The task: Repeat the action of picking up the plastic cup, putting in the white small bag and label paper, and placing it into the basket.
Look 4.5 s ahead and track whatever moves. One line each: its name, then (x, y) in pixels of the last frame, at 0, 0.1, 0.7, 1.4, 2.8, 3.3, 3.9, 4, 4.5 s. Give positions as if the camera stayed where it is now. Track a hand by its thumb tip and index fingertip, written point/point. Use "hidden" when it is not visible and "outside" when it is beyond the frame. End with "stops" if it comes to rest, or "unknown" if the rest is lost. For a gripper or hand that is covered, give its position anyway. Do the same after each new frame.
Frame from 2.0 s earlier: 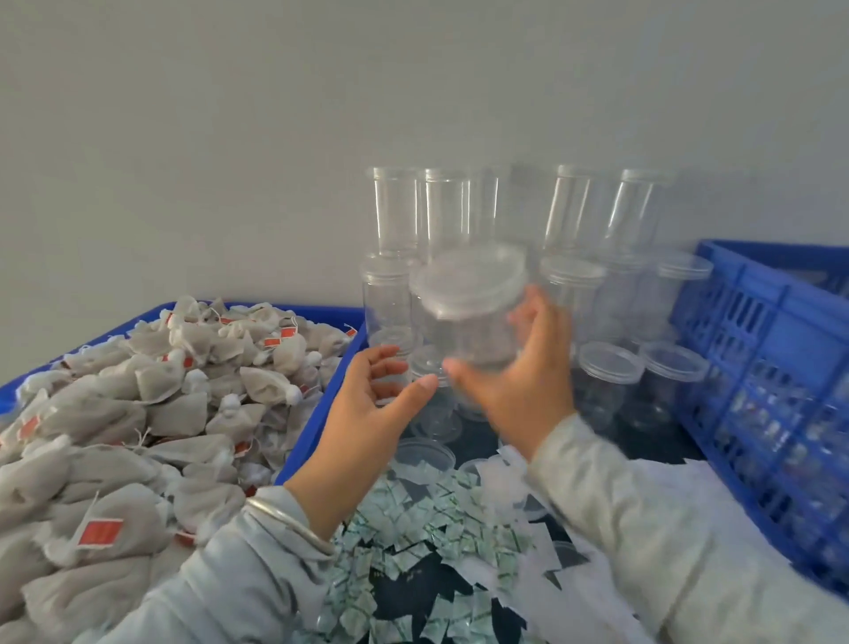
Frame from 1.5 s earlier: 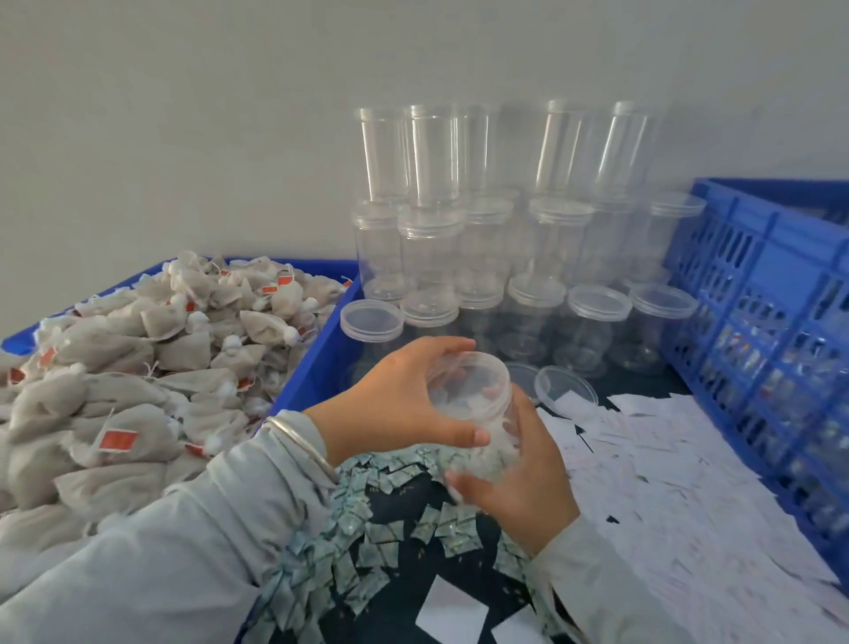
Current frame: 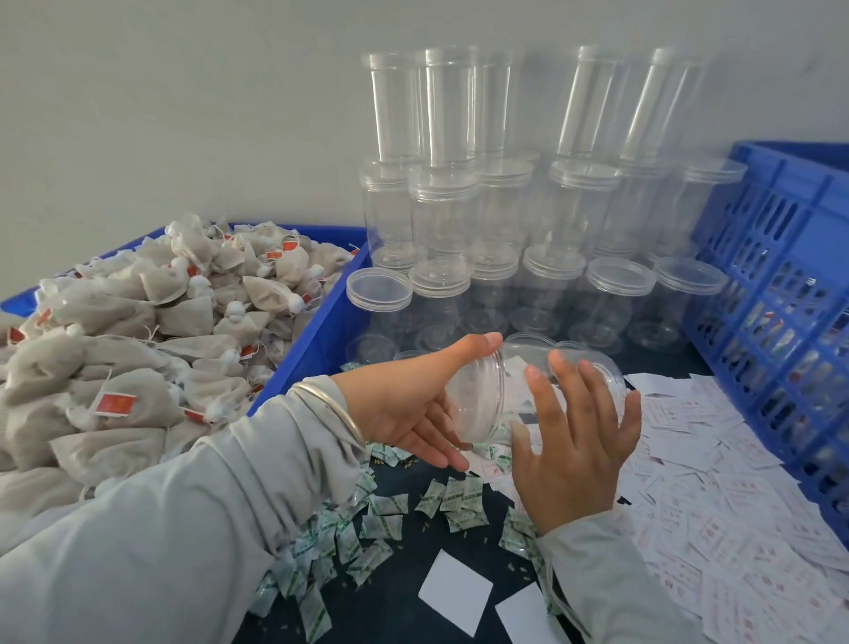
clear plastic jar: (550, 396) (553, 395) (610, 380) (430, 376) (388, 425) (388, 425) (364, 428) stops
clear round jar lid: (478, 396) (480, 395) (568, 481) stops
white tea bag with red tag: hidden hidden hidden hidden (348, 345) (392, 454) (370, 460) stops
left hand: (508, 333)/(462, 419) (493, 328)/(469, 437) (400, 317)/(419, 328) (200, 298)/(209, 292) (332, 320)/(351, 332) (258, 278)/(275, 276) (250, 370)/(227, 370) (243, 373)/(215, 371) (234, 336)/(208, 350)
right hand: (529, 413)/(533, 366) (534, 411)/(541, 363) (562, 412)/(649, 360) (384, 430)/(463, 334) (346, 484)/(411, 384) (348, 488)/(408, 385) (320, 503)/(404, 395) (314, 518)/(394, 395) (325, 520)/(384, 416)

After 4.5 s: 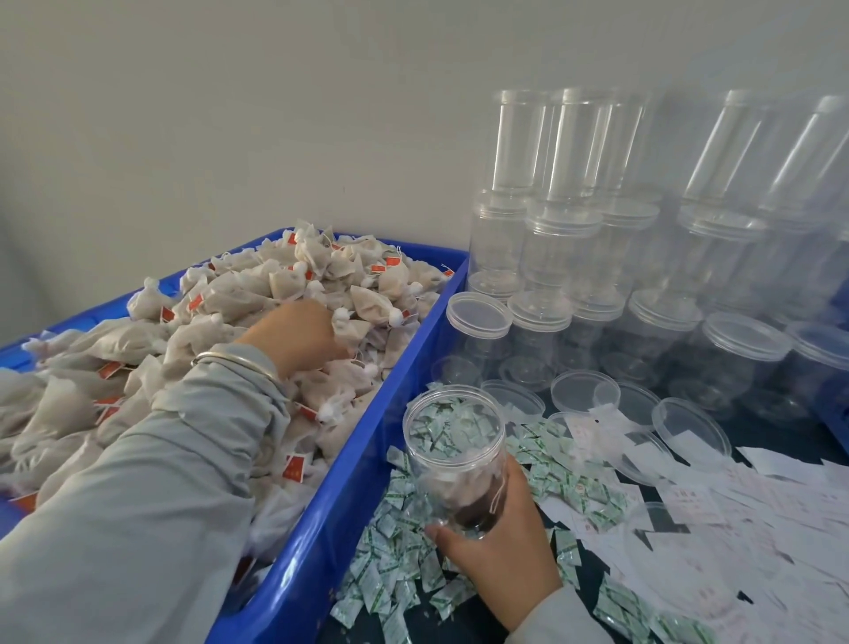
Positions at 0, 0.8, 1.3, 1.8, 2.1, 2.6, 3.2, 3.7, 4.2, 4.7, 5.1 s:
white tea bag with red tag: hidden (399, 294) (456, 497) (457, 497) (458, 499) (457, 497) hidden hidden hidden hidden hidden
white tea bag with red tag: hidden hidden hidden hidden hidden (366, 312) (448, 483) (447, 485) (448, 485) (447, 485) hidden
white tea bag with red tag: hidden hidden hidden hidden hidden hidden hidden hidden hidden (424, 330) (456, 461)
left hand: (342, 342)/(318, 352) (387, 297)/(384, 300) (387, 300)/(394, 302) (344, 352)/(364, 327) (344, 360)/(362, 313) (374, 309)/(358, 318) (423, 308)/(437, 316) (358, 340)/(364, 319) (355, 354)/(348, 352) (418, 303)/(417, 290) (455, 342)/(457, 335)
right hand: (414, 542)/(475, 445) (414, 538)/(473, 446) (432, 551)/(471, 448) (427, 544)/(476, 448) (419, 541)/(475, 445) (421, 538)/(481, 441) (416, 545)/(467, 451) (418, 544)/(464, 448) (415, 545)/(463, 449) (417, 550)/(459, 450) (421, 546)/(451, 463)

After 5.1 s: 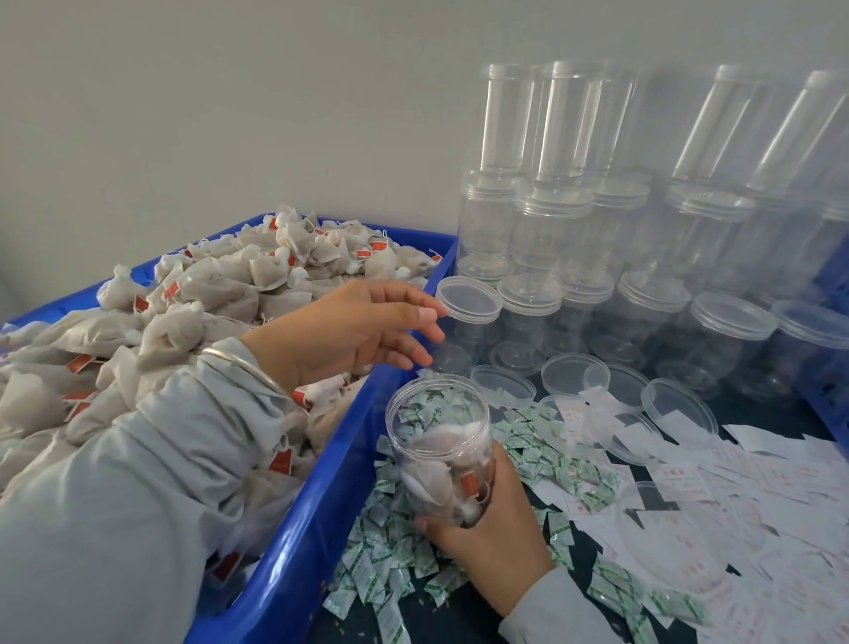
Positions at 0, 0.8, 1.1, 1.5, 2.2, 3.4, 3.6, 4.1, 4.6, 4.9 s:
clear plastic jar: (442, 449) (442, 451) (442, 451) (442, 450) (441, 449) (468, 429) (481, 419) (502, 412) (500, 411) (472, 390)
white tea bag with red tag: hidden hidden hidden hidden (351, 300) (452, 390) (459, 377) (480, 377) (477, 376) (457, 355)
left hand: (445, 325)/(447, 318) (360, 366)/(351, 350) (340, 366)/(331, 371) (333, 360)/(324, 364) (348, 287)/(361, 279) (467, 405)/(479, 327) (477, 414)/(469, 300) (433, 341)/(445, 343) (492, 415)/(500, 316) (486, 376)/(476, 306)
right hand: (414, 533)/(443, 449) (404, 531)/(455, 431) (409, 531)/(451, 436) (410, 536)/(449, 440) (409, 530)/(447, 433) (430, 489)/(489, 423) (448, 477)/(510, 418) (481, 474)/(543, 412) (459, 471)/(530, 420) (434, 506)/(483, 404)

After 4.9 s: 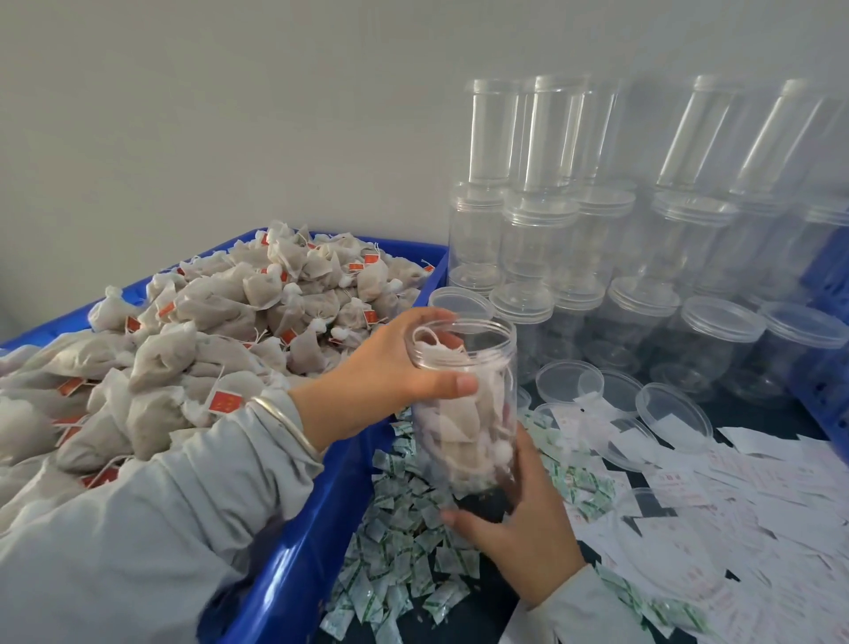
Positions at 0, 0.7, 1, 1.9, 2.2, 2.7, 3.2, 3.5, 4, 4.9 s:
clear plastic jar: (464, 402) (460, 394) (459, 391) (472, 419) (473, 420) (473, 419) (472, 420) (471, 418) (470, 419) (468, 425)
white paper label: hidden hidden hidden hidden hidden hidden hidden (723, 491) (747, 463) (471, 404)
left hand: (476, 390)/(466, 319) (489, 399)/(457, 314) (489, 394)/(454, 312) (504, 441)/(487, 339) (501, 442)/(486, 340) (506, 447)/(493, 345) (505, 447)/(489, 340) (502, 445)/(488, 339) (503, 444)/(487, 341) (501, 462)/(494, 353)
right hand: (429, 521)/(476, 416) (448, 505)/(445, 469) (498, 476)/(500, 450) (549, 414)/(561, 381) (692, 498)/(710, 474) (746, 510)/(772, 500) (768, 518)/(757, 492) (697, 497)/(715, 487) (766, 484)/(775, 488) (482, 397)/(474, 383)

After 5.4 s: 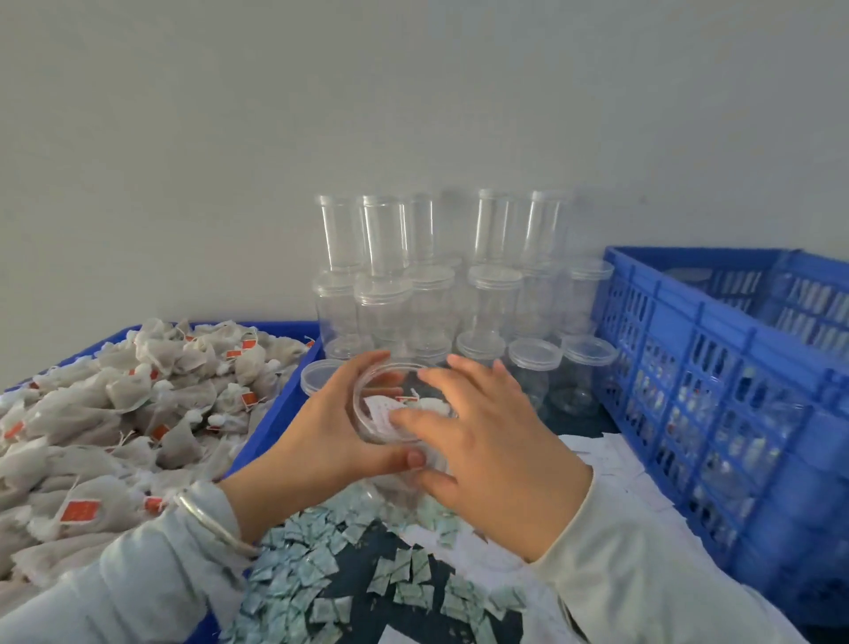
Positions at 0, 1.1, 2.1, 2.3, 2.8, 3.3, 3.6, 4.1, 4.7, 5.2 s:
clear plastic jar: (401, 436) (829, 303) hidden hidden hidden hidden hidden hidden hidden hidden
clear plastic jar: (385, 323) (385, 323) (385, 323) (385, 323) (385, 323) (384, 318) (379, 338) (378, 374) (345, 425) (360, 428)
clear round jar lid: (383, 289) (383, 289) (383, 289) (383, 289) (383, 289) (381, 290) (376, 299) (371, 336) (335, 392) (340, 403)
left hand: (439, 465)/(403, 353) (848, 270)/(772, 244) (791, 253)/(801, 252) (768, 241)/(786, 242) (401, 320)/(414, 309) (289, 388)/(298, 381) (301, 387)/(309, 380) (311, 383)/(314, 383) (355, 415)/(329, 360) (368, 410)/(333, 388)
right hand: (410, 471)/(391, 415) outside/(826, 291) (763, 295)/(746, 286) (753, 275)/(735, 276) (468, 322)/(458, 305) (351, 323)/(413, 315) (352, 335)/(411, 318) (351, 376)/(406, 349) (320, 459)/(349, 392) (342, 467)/(370, 388)

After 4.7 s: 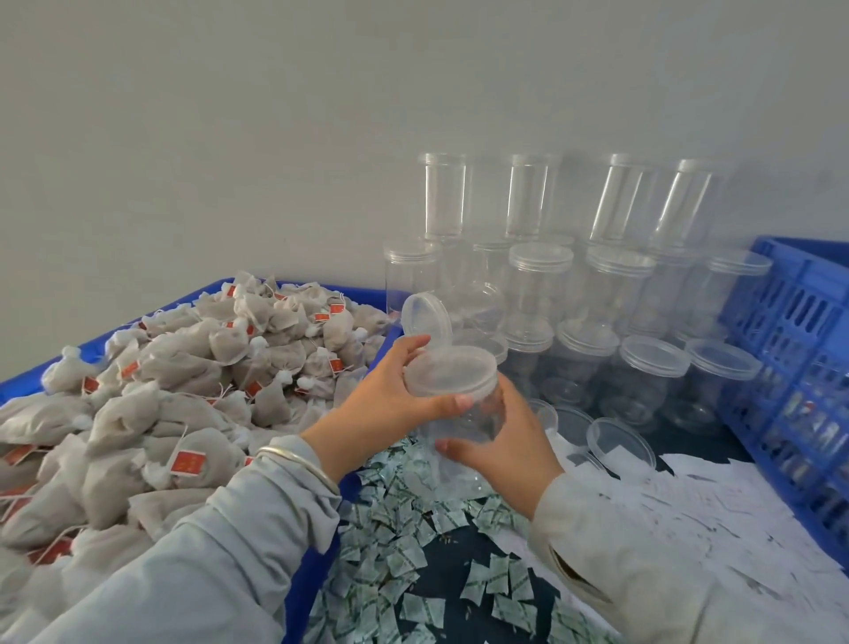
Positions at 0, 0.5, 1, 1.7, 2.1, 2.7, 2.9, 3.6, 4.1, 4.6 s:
clear plastic jar: (458, 412) (469, 417) (475, 450) (512, 448) (597, 436) (478, 495) (463, 518) (452, 526) (440, 537) (439, 520)
clear round jar lid: (451, 373) (449, 386) (440, 432) (452, 441) (460, 474) (613, 560) stops
white tea bag with red tag: hidden hidden hidden hidden hidden hidden hidden hidden (352, 340) (444, 431)
left hand: (481, 404)/(442, 335) (489, 399)/(437, 366) (479, 405)/(424, 424) (465, 381)/(455, 454) (418, 421)/(426, 425) (290, 353)/(290, 327) (273, 407)/(260, 386) (221, 384)/(208, 378) (356, 320)/(366, 314) (439, 441)/(468, 396)
right hand: (426, 445)/(459, 374) (445, 456)/(481, 372) (443, 503)/(476, 415) (493, 489)/(502, 410) (546, 473)/(631, 406) (424, 560)/(508, 462) (413, 597)/(482, 479) (406, 604)/(470, 478) (394, 597)/(444, 482) (403, 599)/(466, 469)

